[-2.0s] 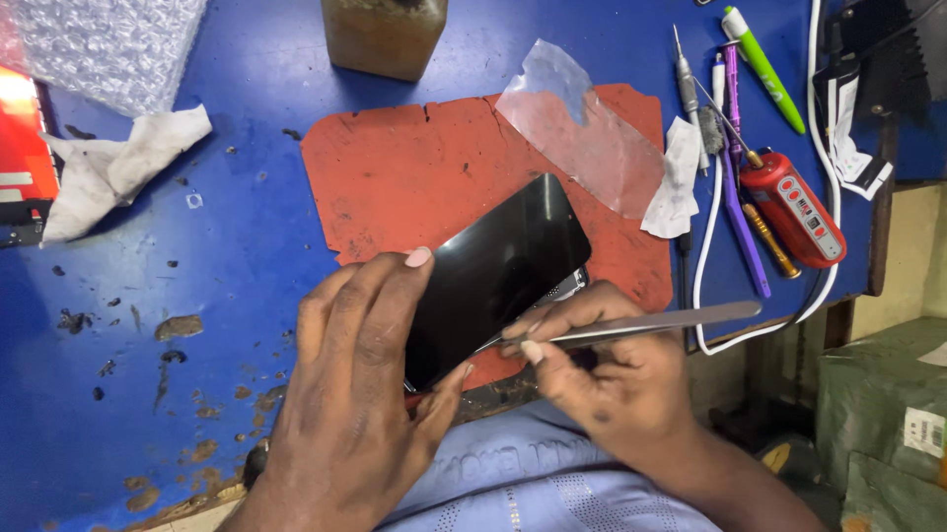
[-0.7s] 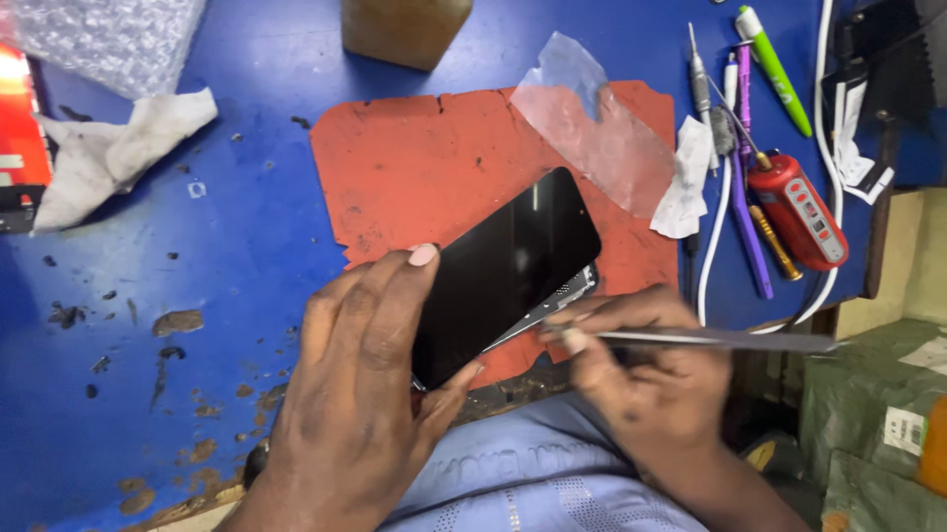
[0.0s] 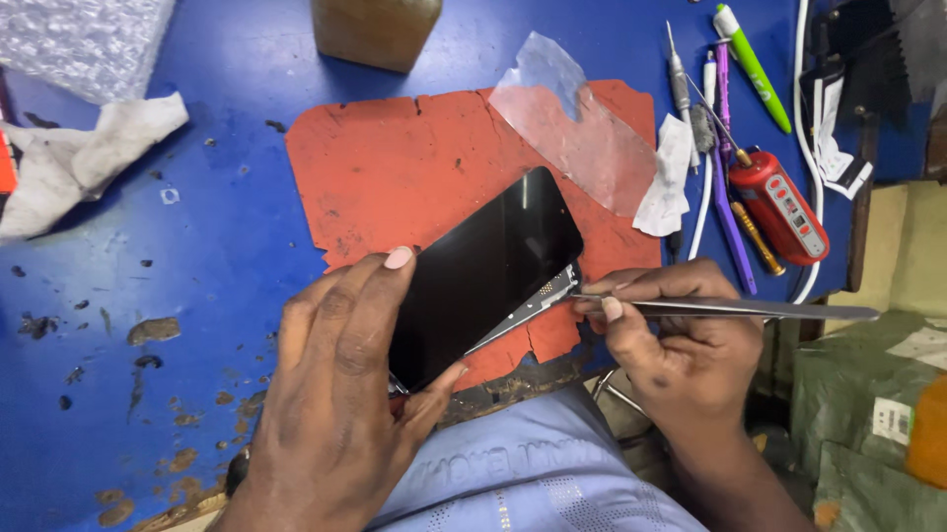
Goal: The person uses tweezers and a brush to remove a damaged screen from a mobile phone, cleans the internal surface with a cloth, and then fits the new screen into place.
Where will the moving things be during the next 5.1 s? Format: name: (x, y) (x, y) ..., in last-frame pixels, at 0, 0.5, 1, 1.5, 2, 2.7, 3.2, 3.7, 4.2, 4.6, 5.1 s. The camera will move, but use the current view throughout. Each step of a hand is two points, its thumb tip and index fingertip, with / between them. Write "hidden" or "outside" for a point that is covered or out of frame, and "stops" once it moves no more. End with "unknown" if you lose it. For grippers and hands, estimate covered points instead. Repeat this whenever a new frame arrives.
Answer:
black phone screen panel: (478, 278) (482, 287) (484, 288) (480, 287) (479, 290) (500, 243) (485, 249) (474, 262) (473, 258) stops
phone body with dotted metal midframe: (491, 299) (488, 300) (489, 298) (485, 296) (486, 299) (533, 292) (514, 299) (499, 304) (497, 297) stops
long metal tweezers: (725, 307) (664, 341) (632, 361) (634, 367) (755, 331) (636, 218) stops
purple toothbrush: (727, 210) hidden hidden hidden hidden (756, 194) (758, 280) (568, 359) (666, 309) (683, 290) (681, 301)
left hand: (456, 373)/(396, 258) (450, 388)/(405, 246) (453, 389)/(410, 259) (452, 389)/(409, 247) (445, 388)/(397, 260) (488, 331)/(429, 249) (500, 379)/(412, 253) (474, 397)/(408, 273) (471, 396)/(406, 274) stops
right hand: (614, 300)/(631, 291) (555, 338)/(570, 325) (527, 363)/(535, 345) (521, 361)/(533, 347) (644, 301)/(664, 292) (745, 218)/(775, 192) (744, 286)/(746, 263) (571, 379)/(558, 346) (662, 325)/(671, 303) (683, 307)/(687, 289) (659, 317)/(698, 326)

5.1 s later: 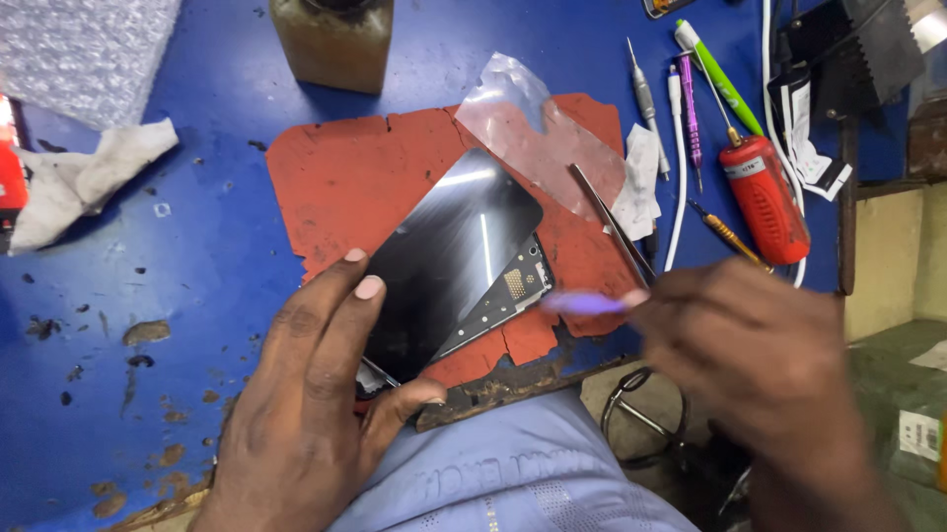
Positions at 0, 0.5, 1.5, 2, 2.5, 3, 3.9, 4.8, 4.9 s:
black phone screen panel: (442, 263) (450, 262) (453, 265) (490, 267) (502, 329) (483, 334) (490, 324) (488, 300) (490, 303)
phone body with dotted metal midframe: (468, 301) (475, 300) (477, 302) (500, 301) (487, 274) (484, 270) (478, 270) (488, 300) (490, 303)
purple toothbrush: (641, 304) (635, 307) (644, 308) (665, 299) (696, 274) (636, 264) (692, 196) (702, 201) (697, 213)
left hand: (445, 399)/(366, 285) (450, 399)/(374, 287) (451, 398)/(378, 291) (482, 359)/(444, 241) (449, 403)/(467, 307) (439, 404)/(475, 315) (451, 395)/(470, 305) (456, 388)/(428, 277) (457, 385)/(432, 284)
right hand: (629, 322)/(666, 329) (629, 331)/(633, 308) (638, 330)/(644, 310) (670, 301)/(681, 289) (692, 278)/(705, 256) (628, 273)/(632, 250) (697, 198)/(722, 185) (693, 199)/(707, 185) (690, 216)/(713, 190)

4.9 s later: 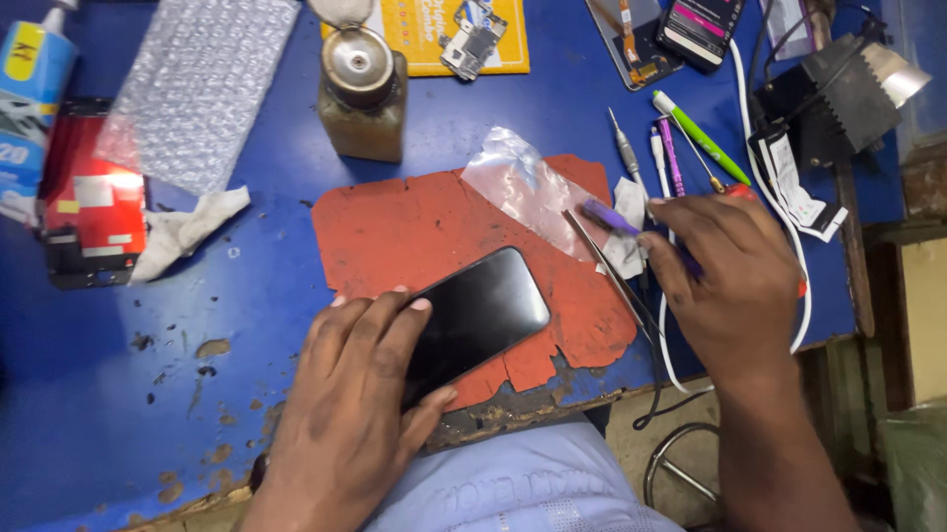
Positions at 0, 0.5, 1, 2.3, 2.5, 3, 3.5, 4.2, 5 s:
black phone screen panel: (468, 321) (484, 346) (480, 347) (457, 348) (440, 396) (411, 339) (450, 329) (438, 327) (438, 327)
phone body with dotted metal midframe: (468, 321) (484, 346) (480, 347) (457, 348) (440, 396) (411, 339) (450, 329) (438, 327) (438, 327)
purple toothbrush: (651, 241) (656, 269) stops
small white cleaning cloth: (627, 232) (627, 232) (627, 232) (627, 232) (627, 232) (627, 232) (627, 232) (621, 169) (280, 516)
left hand: (447, 396)/(414, 302) (470, 420)/(424, 364) (410, 356)/(412, 303) (441, 351)/(418, 359) (415, 336)/(410, 293) (334, 296)/(348, 256) (210, 368)/(226, 355) (321, 402)/(321, 370) (238, 479)/(273, 493)
right hand: (645, 244)/(656, 219) (518, 339)/(525, 280) (533, 325)/(544, 276) (486, 370)/(476, 272) (474, 395)/(451, 293) (428, 414)/(478, 266) (514, 372)/(480, 267) (657, 182)/(665, 173) outside/(231, 449)

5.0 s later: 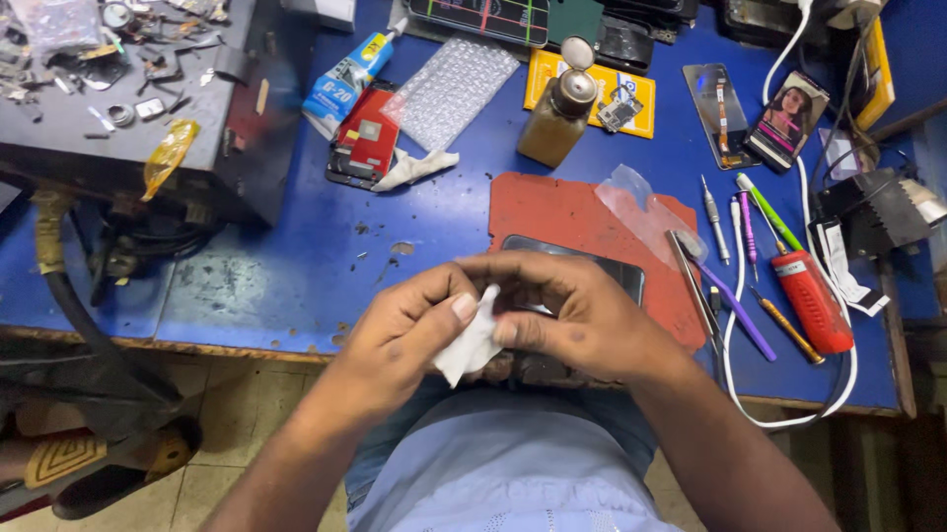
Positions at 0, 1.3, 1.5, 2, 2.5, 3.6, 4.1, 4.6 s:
small white cleaning cloth: (471, 340) (527, 319) (532, 307) (544, 308) (566, 307) (584, 258) (564, 260) (591, 252)
left hand: (462, 297)/(468, 325) (494, 293)/(510, 281) (530, 304)/(523, 291) (520, 305)/(531, 263) (544, 306)/(549, 285) (576, 263)/(568, 243) (558, 272)/(557, 281) (563, 243)/(563, 240)
right hand: (499, 330)/(467, 275) (546, 328)/(540, 312) (550, 314)/(540, 301) (569, 294)/(575, 268) (580, 315)/(568, 257) (599, 260)/(585, 246) (577, 284)/(582, 242) (614, 251)/(592, 240)

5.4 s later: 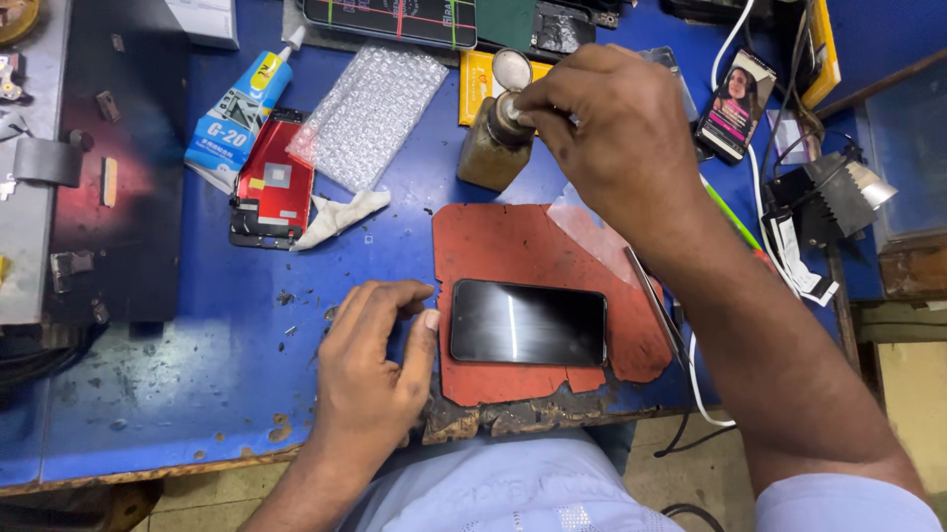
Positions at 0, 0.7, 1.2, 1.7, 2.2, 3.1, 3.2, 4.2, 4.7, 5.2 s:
small white cleaning cloth: (518, 112) (508, 122) (581, 232) (501, 313) (552, 264) (519, 276) (534, 272) (518, 282) (516, 291) (512, 306)
left hand: (428, 315)/(422, 294) (467, 379)/(455, 280) (491, 384)/(459, 293) (462, 375)/(443, 294) (439, 364)/(431, 310) stops
right hand: (527, 114)/(526, 103) (521, 127)/(515, 114) (593, 233)/(597, 222) (521, 344)/(511, 317) (543, 307)/(544, 278) (523, 311)/(512, 279) (543, 291)/(532, 263) (532, 302)/(521, 271) (532, 316)/(519, 281) (526, 314)/(511, 290)

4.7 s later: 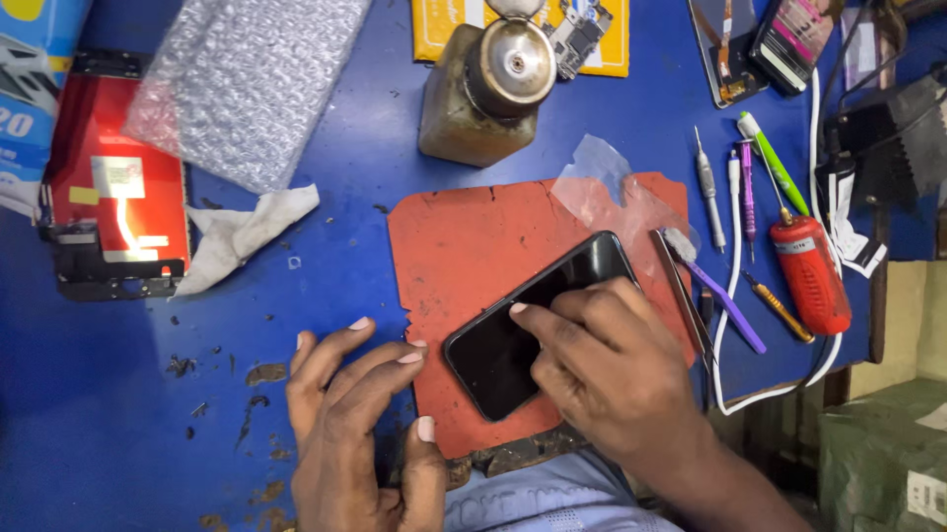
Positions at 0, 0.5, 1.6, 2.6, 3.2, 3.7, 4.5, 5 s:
black phone screen panel: (537, 325) (537, 325) (537, 325) (538, 323) (537, 323) (535, 336) (531, 342) (533, 344)
phone body with dotted metal midframe: (537, 325) (537, 325) (537, 325) (538, 323) (537, 323) (535, 336) (531, 342) (533, 344)
small white cleaning cloth: (519, 309) (515, 331) (550, 300) (568, 271) (458, 356) (458, 377) (535, 376) (542, 387)
left hand: (423, 418)/(407, 362) (423, 426)/(408, 364) (424, 424)/(405, 367) (500, 426)/(460, 332) (478, 426)/(430, 330) (461, 426)/(422, 322) (468, 420)/(425, 316) (466, 420)/(425, 319)
right hand: (540, 341)/(526, 302) (534, 341)/(514, 310) (553, 328)/(537, 299) (559, 305)/(559, 289) (476, 415)/(461, 355) (477, 405)/(461, 369) (555, 408)/(551, 391) (575, 400)/(559, 389)

